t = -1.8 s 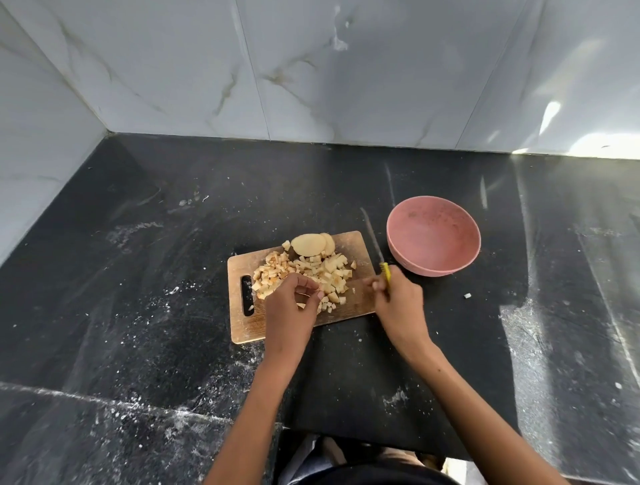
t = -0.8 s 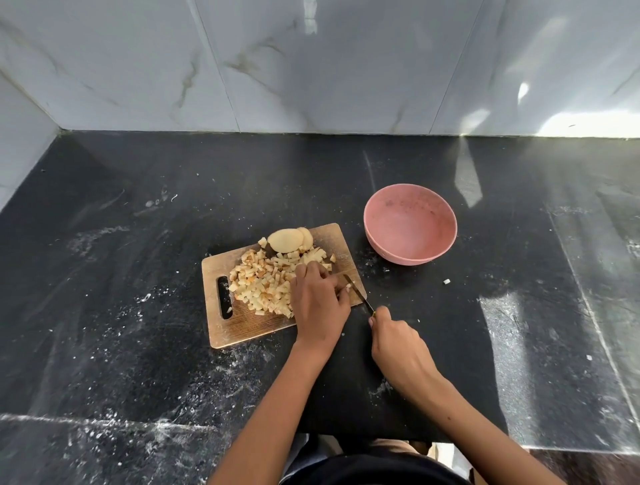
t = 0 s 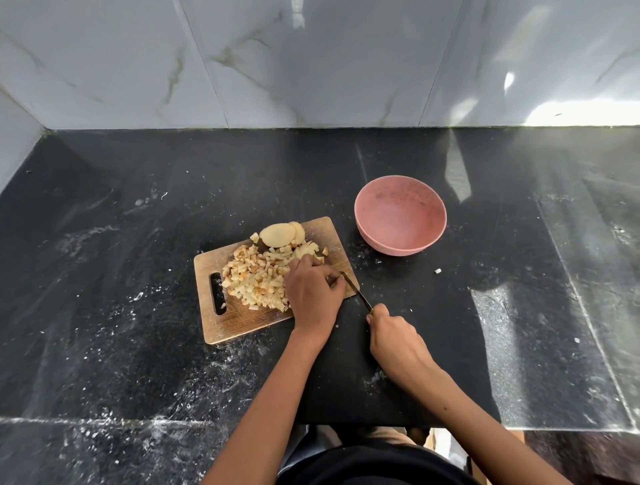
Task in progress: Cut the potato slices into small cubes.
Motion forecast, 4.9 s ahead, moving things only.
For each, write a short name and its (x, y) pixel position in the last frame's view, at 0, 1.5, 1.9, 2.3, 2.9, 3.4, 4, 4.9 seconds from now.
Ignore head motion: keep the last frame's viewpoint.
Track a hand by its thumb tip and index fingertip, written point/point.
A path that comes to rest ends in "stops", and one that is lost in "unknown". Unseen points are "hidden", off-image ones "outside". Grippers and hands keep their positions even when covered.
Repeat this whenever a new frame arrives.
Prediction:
yellow-handled knife: (364, 300) (356, 306) (362, 316) (349, 254) (308, 225) (300, 216) (301, 223) (320, 216)
pile of diced potato: (264, 276) (264, 276) (264, 276) (271, 269) (276, 269) (276, 270) (275, 271) (280, 269)
left hand: (339, 278)/(336, 277) (327, 289)/(324, 286) (328, 287)/(322, 289) (294, 278)/(297, 266) (272, 269)/(279, 258) (276, 273)/(281, 260) (281, 271)/(285, 260) (308, 282)/(296, 278)
right hand: (368, 313)/(377, 325) (358, 315)/(368, 328) (367, 328)/(377, 340) (350, 287)/(356, 285) (298, 268)/(312, 251) (302, 258)/(299, 241) (300, 263)/(308, 249) (324, 259)/(322, 240)

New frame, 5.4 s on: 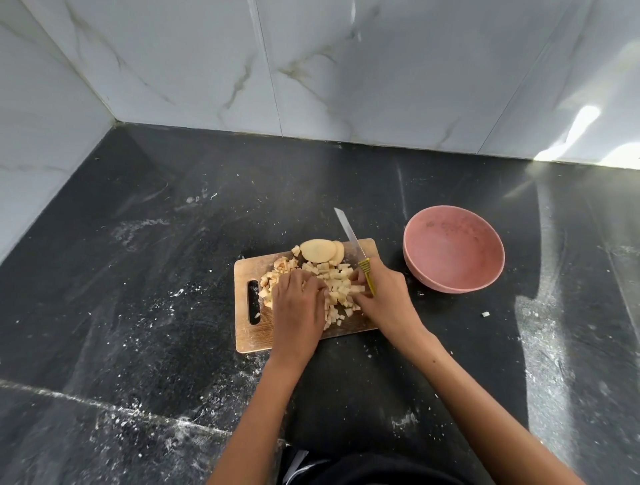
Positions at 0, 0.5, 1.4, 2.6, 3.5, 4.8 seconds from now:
yellow-handled knife: (358, 250) (370, 262) (355, 244) (373, 231) (330, 221) (371, 265)
large potato slice: (318, 250) (318, 250) (318, 250) (321, 249) (319, 248) (367, 278)
left hand: (323, 289)/(319, 288) (336, 302)/(328, 292) (313, 291)/(317, 287) (318, 266)/(325, 252) (330, 263)/(323, 253) (330, 278)/(331, 272)
right hand: (350, 293)/(356, 279) (353, 312)/(372, 293) (350, 273)/(354, 273) (358, 262)/(368, 262) (327, 243)/(336, 237) (367, 292)/(378, 284)

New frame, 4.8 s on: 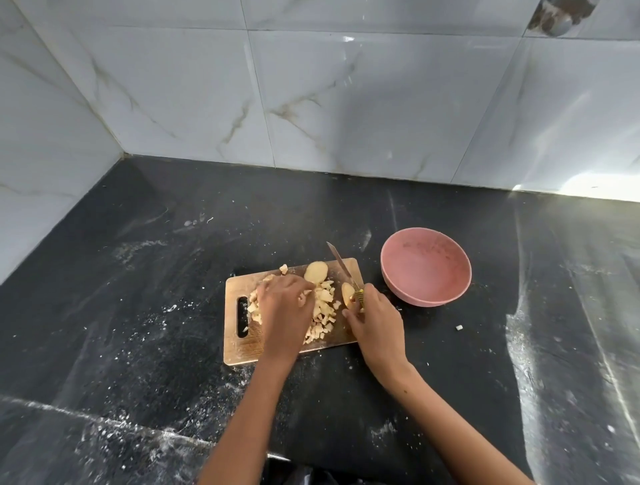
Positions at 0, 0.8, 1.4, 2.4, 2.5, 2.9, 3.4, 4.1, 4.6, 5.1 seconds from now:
yellow-handled knife: (351, 280) (354, 289) (384, 322) (394, 347) (387, 334) (376, 328) (382, 341) (388, 356) (378, 327) (379, 336)
large potato slice: (349, 294) (356, 311) (362, 315) (357, 314) stops
pile of diced potato: (302, 308) (286, 303) stops
left hand: (314, 292)/(315, 287) (330, 326)/(334, 321) (363, 334)/(362, 318) (356, 331)/(350, 320) stops
right hand: (348, 305)/(357, 297) (348, 322)/(360, 307) (386, 329)/(389, 342) (392, 357)/(402, 373) (385, 341)/(392, 354) (378, 337)/(381, 343) (385, 357)/(391, 367) (391, 371)/(402, 385) (377, 332)/(384, 344) (386, 352)/(389, 361)

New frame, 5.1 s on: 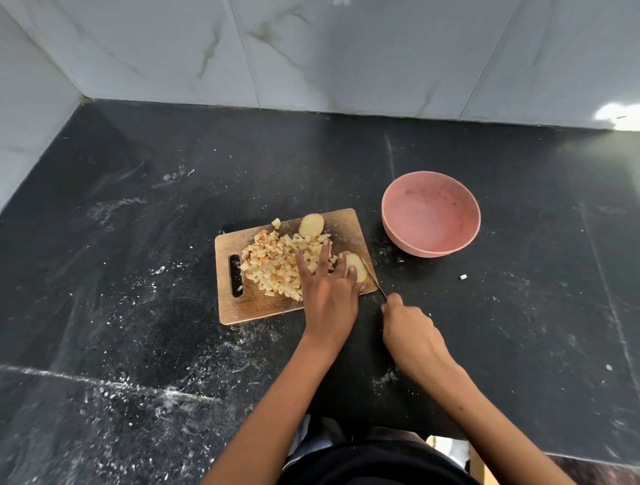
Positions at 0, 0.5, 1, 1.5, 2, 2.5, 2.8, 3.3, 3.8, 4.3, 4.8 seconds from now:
yellow-handled knife: (380, 290) (367, 272) (389, 312) (366, 274) (382, 309) (368, 275) (358, 271) (380, 314) (364, 278) (357, 275) (378, 315)
left hand: (353, 286)/(348, 277) (350, 282)/(348, 277) (353, 286)/(349, 277) (349, 283)/(350, 282) (351, 287)/(349, 285) (349, 284)/(347, 289) (345, 284)/(346, 287) (349, 286)/(347, 290) (346, 285)/(344, 283) stops
right hand: (388, 306)/(391, 314) (375, 290)/(373, 280) (395, 328)/(404, 342) (370, 286)/(372, 283) (390, 327)/(395, 335) (370, 286)/(373, 288) (365, 285)/(364, 283) (392, 334)/(395, 339) (369, 291)/(370, 286) (367, 294)/(365, 282) (389, 337)/(391, 342)

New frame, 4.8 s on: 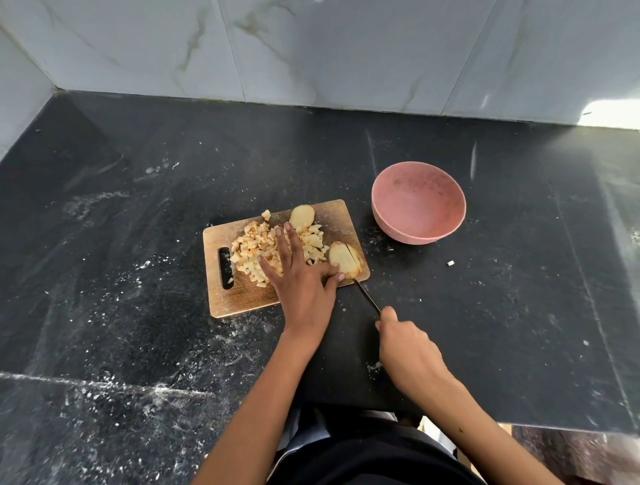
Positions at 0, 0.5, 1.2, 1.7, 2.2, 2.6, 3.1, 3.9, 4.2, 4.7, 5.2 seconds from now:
yellow-handled knife: (371, 301) (354, 274) (362, 296) (369, 305) (403, 289) (387, 244) (364, 224) (361, 255) (364, 259) (380, 271) (356, 255)
left hand: (337, 273)/(337, 272) (334, 274)/(335, 271) (334, 271)/(333, 269) (334, 270)/(333, 273) (340, 270)/(357, 257) (353, 266)/(357, 249) (346, 269)/(341, 255) (344, 267)/(340, 254) (342, 272)/(337, 257) (342, 270)/(339, 258) (343, 262)/(343, 263)
right hand: (383, 322)/(385, 327) (356, 281)/(363, 276) (375, 322)/(373, 317) (377, 321)/(385, 330) (405, 303)/(415, 324) (369, 271)/(384, 270) (362, 254)/(364, 249) (371, 271)/(369, 269) (376, 281)/(372, 275) (380, 281)/(388, 296) (366, 277)/(363, 265)

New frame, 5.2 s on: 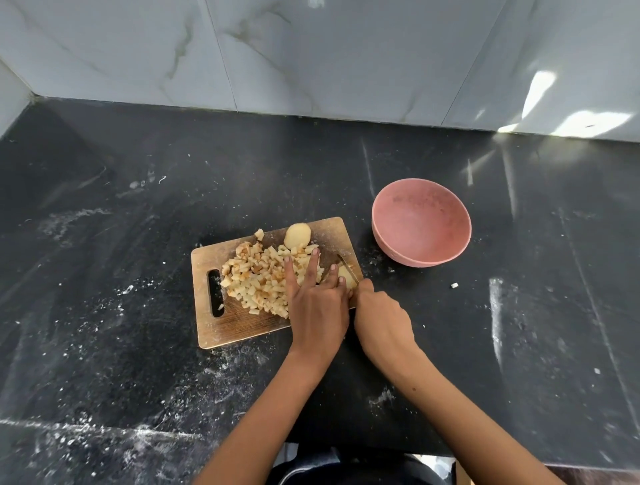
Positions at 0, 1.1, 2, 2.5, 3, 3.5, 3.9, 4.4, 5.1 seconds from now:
yellow-handled knife: (355, 278) (352, 280) (367, 296) (351, 281) (357, 297) (371, 320) (352, 288) (359, 310) (363, 300)
left hand: (341, 286)/(342, 287) (339, 290)/(338, 295) (341, 291)/(339, 295) (340, 294)/(338, 291) (337, 295)/(340, 296) (337, 295)/(340, 298) (335, 297)/(339, 294) (335, 295)/(338, 294) (339, 297)/(340, 303)
right hand: (366, 303)/(363, 288) (367, 304)/(362, 293) (371, 309)/(374, 316) (361, 298)/(357, 292) (369, 321)/(366, 304) (379, 336)/(385, 347) (361, 303)/(359, 301) (375, 343)/(369, 332) (366, 311)/(371, 322)

